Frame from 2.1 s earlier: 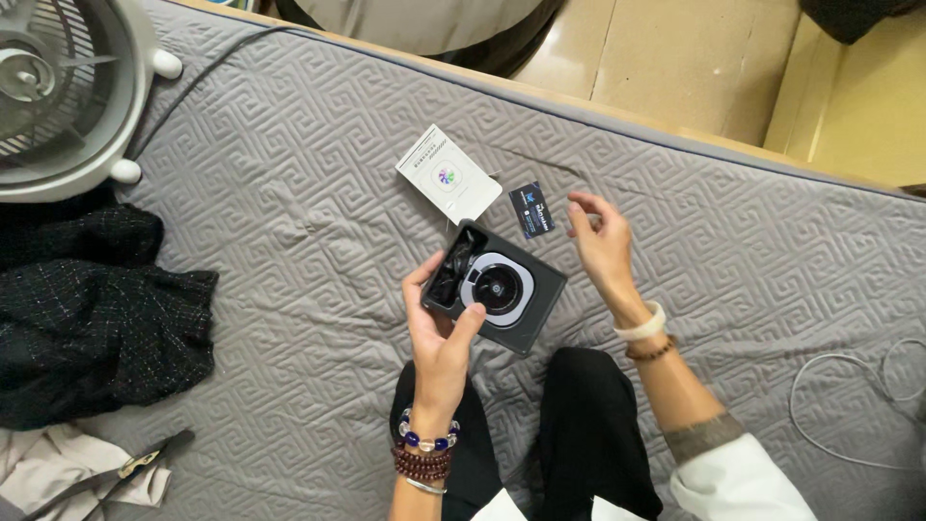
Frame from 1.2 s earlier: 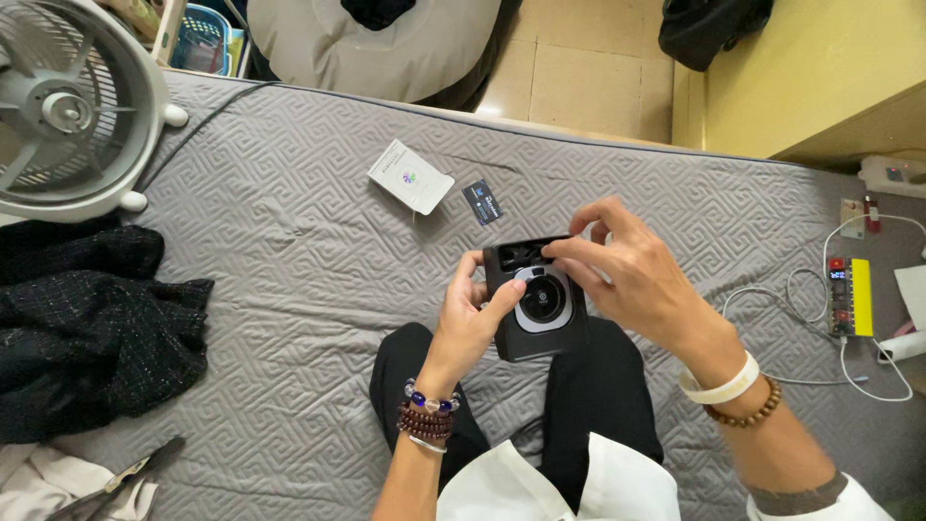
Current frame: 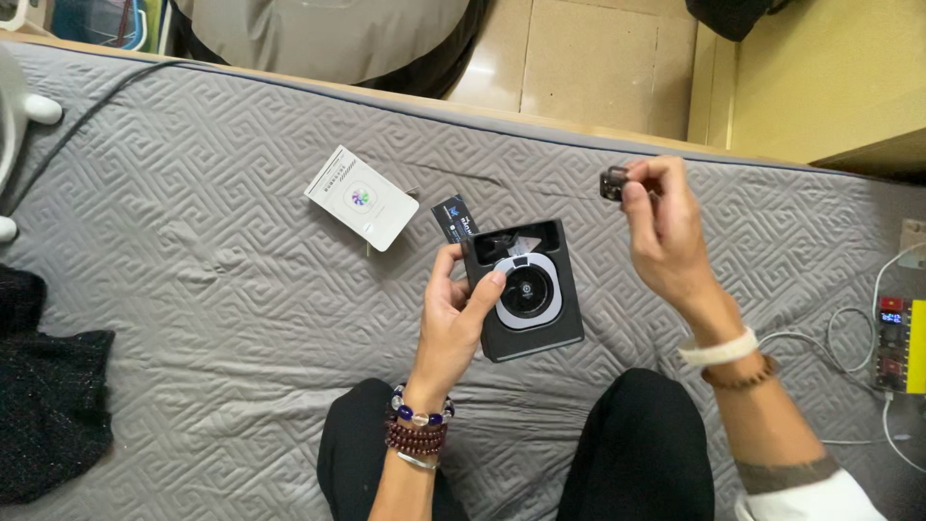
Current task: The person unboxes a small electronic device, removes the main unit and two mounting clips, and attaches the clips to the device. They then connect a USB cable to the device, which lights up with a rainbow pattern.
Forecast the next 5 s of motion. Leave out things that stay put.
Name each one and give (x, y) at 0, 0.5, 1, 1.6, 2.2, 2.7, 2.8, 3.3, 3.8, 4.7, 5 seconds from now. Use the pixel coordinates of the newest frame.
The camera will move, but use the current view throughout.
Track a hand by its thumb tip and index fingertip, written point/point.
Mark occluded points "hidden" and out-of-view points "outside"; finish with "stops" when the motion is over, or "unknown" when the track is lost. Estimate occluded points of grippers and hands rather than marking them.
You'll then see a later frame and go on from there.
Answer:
black packaging tray: (524, 289) (514, 283) (523, 290) (507, 281) (498, 303) (503, 299) (504, 297) (518, 305) (517, 305) (408, 285) (408, 285)
round silver and black cooler device: (527, 291) (517, 283) (528, 286) (508, 278) (502, 302) (506, 298) (507, 297) (519, 305) (527, 306) (573, 260) (572, 279)
black mounting clip: (615, 184) hidden hidden (547, 233) stops
black mounting clip: (498, 245) (485, 240) (496, 241) (559, 180) (524, 234) stops
left hand: (498, 275)/(487, 251) (487, 268)/(476, 245) (497, 268)/(493, 240) (476, 262)/(473, 242) (472, 288)/(466, 265) (470, 279)/(473, 260) (467, 276)/(477, 257) (490, 274)/(492, 260) (484, 276)/(483, 261) (435, 272)/(427, 256) (557, 285)/(544, 250)
right hand: (632, 190)/(636, 186) (553, 217)/(563, 203) (539, 249)/(511, 227) (579, 205)/(588, 193) (532, 246)/(538, 241) (557, 221)/(556, 210) (561, 238)/(553, 226) (517, 340)/(512, 262) (528, 320)/(529, 277) (601, 242)/(580, 216) (587, 278)/(571, 237)

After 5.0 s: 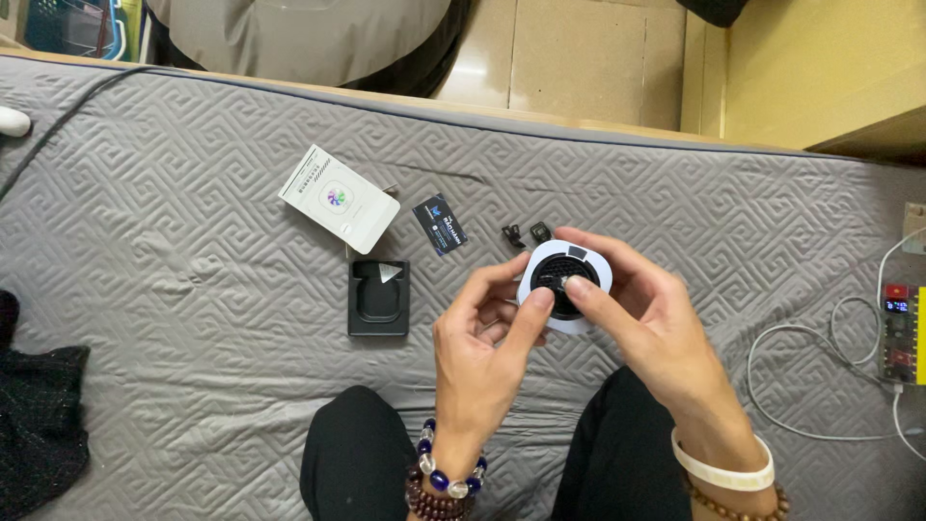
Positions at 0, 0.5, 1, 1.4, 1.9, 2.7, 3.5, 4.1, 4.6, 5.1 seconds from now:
round silver and black cooler device: (564, 287) (584, 307) (587, 297) (576, 287) (585, 305) (590, 307) (547, 314) (527, 312) (517, 308) (516, 314)
left hand: (547, 294)/(534, 255) (552, 311)/(549, 288) (571, 326)/(550, 285) (567, 329)/(543, 289) (577, 349)/(545, 324) (591, 371)/(576, 323) (522, 282)/(492, 260) (514, 298)/(518, 302) (521, 326)/(496, 278) (500, 314)/(495, 276)
right hand: (580, 286)/(564, 241) (579, 271)/(565, 258) (565, 291)/(569, 254) (569, 310)/(599, 238) (605, 324)/(616, 270) (648, 294)/(602, 257) (601, 299)/(559, 268) (559, 321)/(554, 292) (572, 235)/(566, 228) (530, 254)/(547, 238)

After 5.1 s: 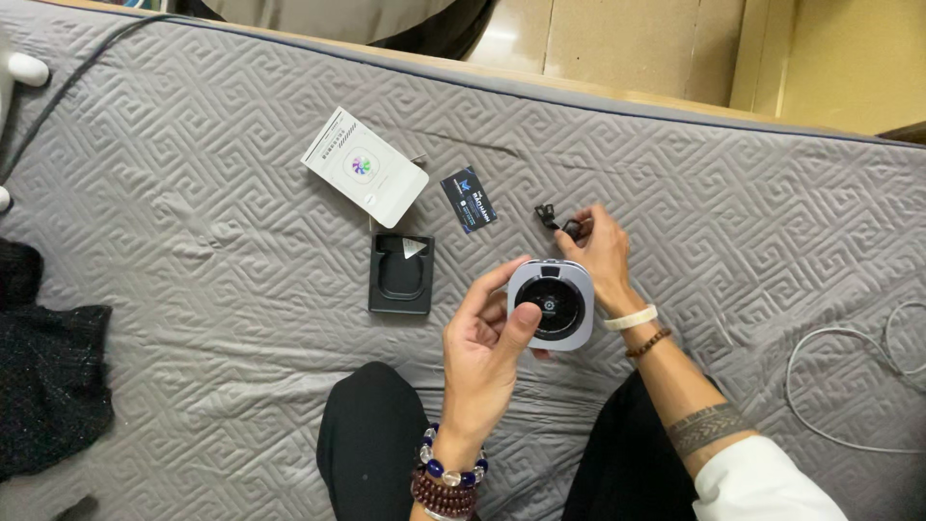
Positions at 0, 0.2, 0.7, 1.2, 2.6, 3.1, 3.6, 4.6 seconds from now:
round silver and black cooler device: (550, 305) (541, 302) (528, 319) (553, 341) (532, 332) (531, 338) (537, 345) (541, 337)
black mounting clip: (572, 229) (566, 227) (622, 266) (631, 317) (645, 319) (618, 337) (616, 347) (617, 337)
left hand: (533, 306)/(527, 262) (518, 300)/(520, 260) (495, 317)/(505, 272) (521, 355)/(520, 279) (521, 354)/(512, 283) (579, 374)/(512, 296) (584, 372)/(539, 313) (589, 362)/(540, 308)
right hand: (558, 234)/(577, 218) (561, 229)/(569, 210) (644, 265)/(641, 264) (660, 312)/(654, 276) (674, 329)/(658, 305) (620, 354)/(631, 292) (623, 368)/(623, 310) (615, 355)/(622, 311)

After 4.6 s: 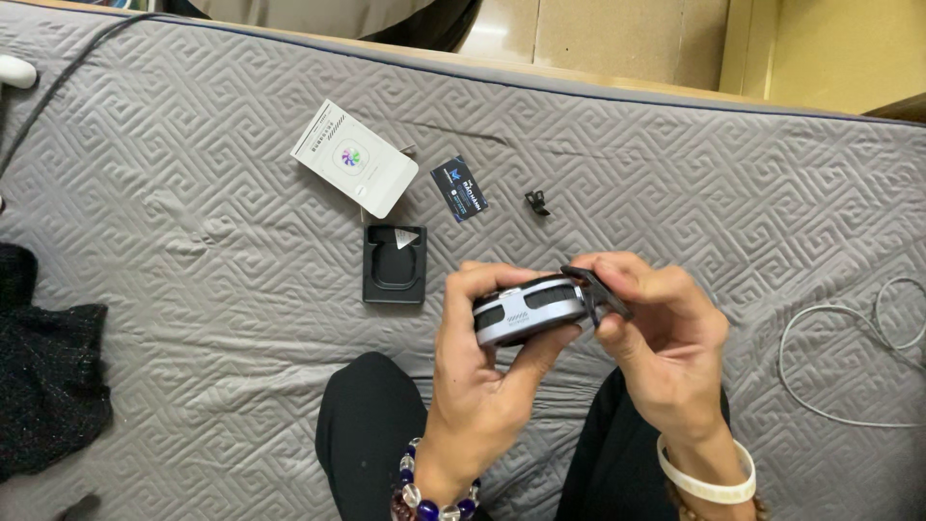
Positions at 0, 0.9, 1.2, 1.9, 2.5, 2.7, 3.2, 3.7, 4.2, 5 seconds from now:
round silver and black cooler device: (530, 310) (522, 257) (524, 251) (520, 242) (520, 254) (519, 266) (518, 272) (536, 255) (531, 251) (488, 273)
black mounting clip: (595, 294) (570, 232) (570, 228) (567, 223) (571, 239) (570, 254) (562, 259) (550, 279) (539, 298) (477, 308)
left hand: (577, 332)/(528, 281) (553, 260)/(521, 226) (552, 255)/(520, 223) (547, 251)/(523, 217) (560, 269)/(530, 229) (567, 284)/(529, 239) (569, 282)/(530, 242) (555, 282)/(506, 219) (522, 272)/(500, 227) (472, 269)/(473, 237)
right hand: (603, 326)/(608, 283) (568, 243)/(563, 232) (570, 238)/(564, 219) (564, 230)/(561, 211) (572, 264)/(580, 233) (570, 279)/(579, 235) (574, 288)/(578, 254) (569, 274)/(567, 236) (555, 277)/(550, 271) (546, 211)/(560, 187)

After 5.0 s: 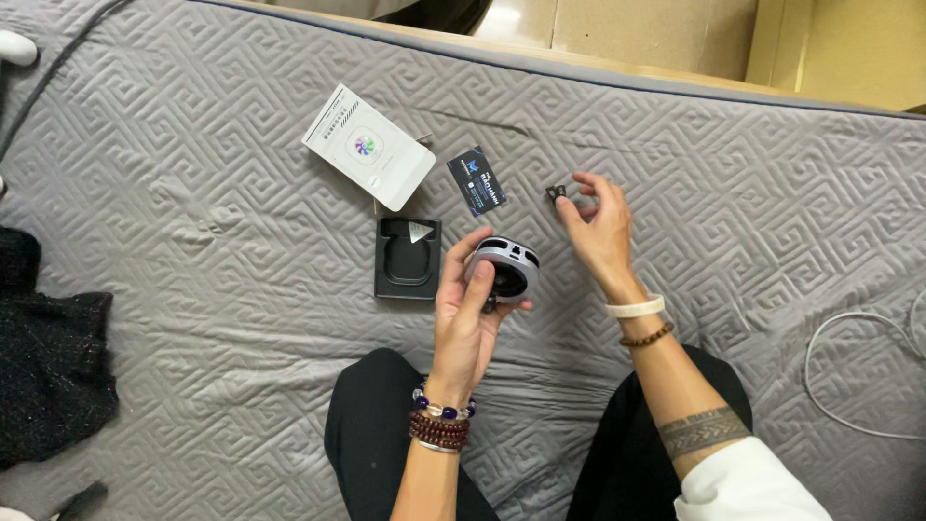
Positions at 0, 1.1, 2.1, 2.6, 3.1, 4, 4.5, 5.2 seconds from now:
round silver and black cooler device: (502, 269) (523, 298) (530, 299) (537, 294) (540, 291) (552, 297) (556, 296) (563, 280)
black mounting clip: (489, 305) (507, 324) (482, 313) (485, 312) (491, 310) (505, 316) (506, 316) (518, 307)
black mounting clip: (557, 194) (589, 257) (599, 281) (605, 287) (603, 282) (607, 281) (609, 282) (616, 244)
left hand: (485, 265)/(487, 230) (497, 297)/(508, 258) (531, 310)/(522, 267) (552, 315)/(533, 267) (563, 311)/(541, 265) (581, 318)/(556, 271) (578, 313)/(558, 269) (524, 303)/(530, 248)
right hand: (560, 203)/(575, 178) (591, 280)/(618, 248) (604, 311)/(610, 258) (608, 315)/(620, 279) (603, 310)/(615, 296) (609, 308)/(627, 298) (606, 304)/(625, 298) (625, 271)/(624, 249)

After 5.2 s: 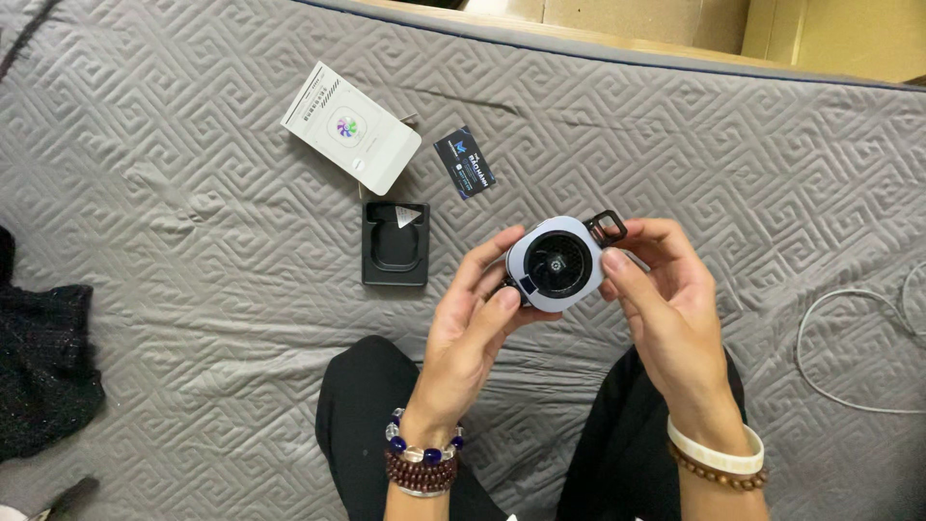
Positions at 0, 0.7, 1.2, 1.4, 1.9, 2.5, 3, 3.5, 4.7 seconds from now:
round silver and black cooler device: (554, 263) (550, 269) (523, 279) (523, 269) (546, 264) (540, 282) (551, 273) (558, 283) (566, 259)
black mounting clip: (508, 292) (500, 287) (470, 277) (473, 264) (494, 263) (533, 230) (558, 223) (554, 231) (557, 211)
black mounting clip: (606, 227) (603, 241) (577, 275) (576, 267) (596, 261) (548, 332) (539, 326) (557, 336) (573, 308)
left hand: (512, 289)/(519, 231) (524, 286)/(525, 228) (494, 267)/(513, 232) (499, 256)/(512, 223) (523, 263)/(526, 213) (518, 235)/(522, 229) (528, 258)/(530, 233) (529, 254)/(528, 264) (568, 327)/(533, 234)
right hand: (618, 253)/(618, 229) (605, 242)/(571, 225) (569, 275)/(539, 256) (566, 267)/(535, 247) (586, 259)/(553, 243) (563, 276)/(550, 256) (586, 256)/(564, 262) (588, 251)/(571, 261) (605, 238)/(572, 236)

